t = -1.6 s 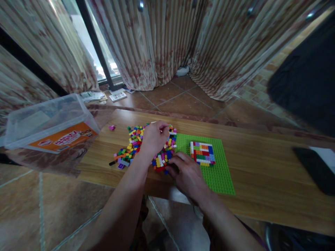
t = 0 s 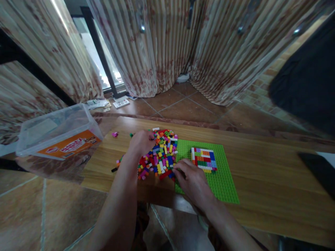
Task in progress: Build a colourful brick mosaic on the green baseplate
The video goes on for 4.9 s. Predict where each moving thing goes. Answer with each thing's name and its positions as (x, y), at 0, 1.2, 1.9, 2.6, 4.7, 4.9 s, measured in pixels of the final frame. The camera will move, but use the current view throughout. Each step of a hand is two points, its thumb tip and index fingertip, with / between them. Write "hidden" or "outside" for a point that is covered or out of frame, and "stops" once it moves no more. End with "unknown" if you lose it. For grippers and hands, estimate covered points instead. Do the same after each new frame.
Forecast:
long light blue brick: hidden (193, 166) (205, 168) stops
left hand: (154, 142)/(155, 144) (202, 167)/(199, 164) (202, 166)/(203, 167) (200, 166)/(193, 162) (159, 187)/(161, 193) unknown
right hand: (175, 170)/(173, 173) (199, 164)/(195, 159) (209, 170)/(203, 170) (207, 169)/(205, 173) unknown

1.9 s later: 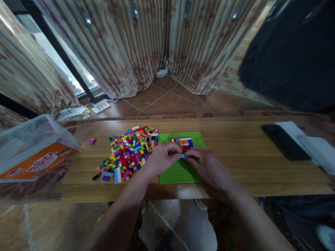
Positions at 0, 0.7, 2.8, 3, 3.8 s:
left hand: (180, 155)/(182, 156) (181, 156)/(174, 153) (144, 184)/(147, 190) unknown

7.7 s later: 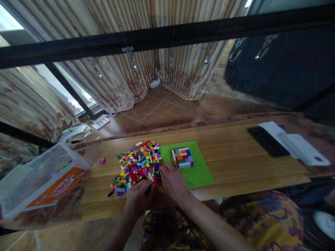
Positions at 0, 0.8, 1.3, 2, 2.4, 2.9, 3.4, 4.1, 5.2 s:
small magenta brick: hidden hidden hidden (160, 166) (185, 166) (192, 163) stops
right hand: (162, 172)/(159, 171) (162, 172)/(159, 170) (164, 169)/(160, 166) (161, 167)/(158, 166) (185, 168)/(183, 168) (194, 164)/(192, 164) (194, 165)/(191, 164) (194, 165)/(192, 161) (193, 163)/(192, 159)

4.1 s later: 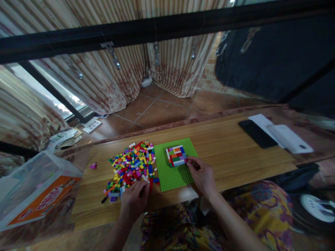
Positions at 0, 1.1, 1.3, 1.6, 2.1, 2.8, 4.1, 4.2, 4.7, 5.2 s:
small pink brick: hidden hidden hidden hidden hidden hidden hidden hidden (173, 168) (191, 163)
right hand: (189, 163)/(187, 159) (188, 161)/(187, 157) (188, 161)/(187, 157) (188, 161)/(187, 157) (187, 161)/(187, 157) (160, 186)/(159, 184) (158, 183)/(158, 182) (159, 182)/(158, 182) (173, 172)/(172, 168) (191, 165)/(189, 164)

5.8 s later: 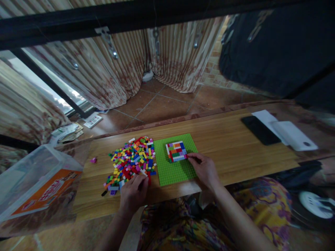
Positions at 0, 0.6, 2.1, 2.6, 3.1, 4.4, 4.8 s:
green baseplate with brick mosaic: (177, 158) (177, 158) (195, 152) (191, 155) (178, 158) stops
small pink brick: (186, 156) (186, 156) hidden hidden (176, 161) stops
square purple brick: (113, 192) (113, 192) (113, 192) (113, 192) (113, 192) (112, 193) (137, 169)
left hand: (146, 179)/(146, 181) (147, 179)/(147, 181) (146, 180)/(147, 182) (146, 181)/(147, 182) (144, 182)/(146, 185) (116, 194)/(115, 190) (137, 171)/(140, 165)
right hand: (189, 158)/(186, 157) (189, 156)/(187, 155) (187, 148)/(197, 137) (189, 152)/(198, 142) (178, 155)/(189, 144) (186, 156)/(189, 148) (186, 155)/(188, 148)

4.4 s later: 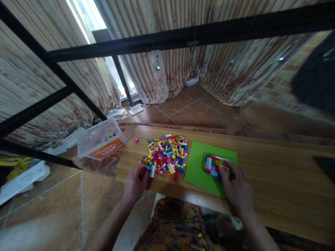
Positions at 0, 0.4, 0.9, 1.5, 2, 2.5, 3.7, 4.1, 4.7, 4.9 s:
square purple brick: (145, 169) (171, 160) (206, 149) (210, 152) (211, 153) (210, 154) hidden hidden (209, 155) (209, 155)
left hand: (147, 172)/(147, 168) (172, 161)/(174, 157) (206, 148)/(208, 147) (210, 152)/(212, 152) (210, 153)/(211, 154) (210, 153)/(211, 155) (212, 165)/(212, 153) (213, 167)/(212, 154) (173, 140)/(173, 136) (173, 140)/(173, 139)

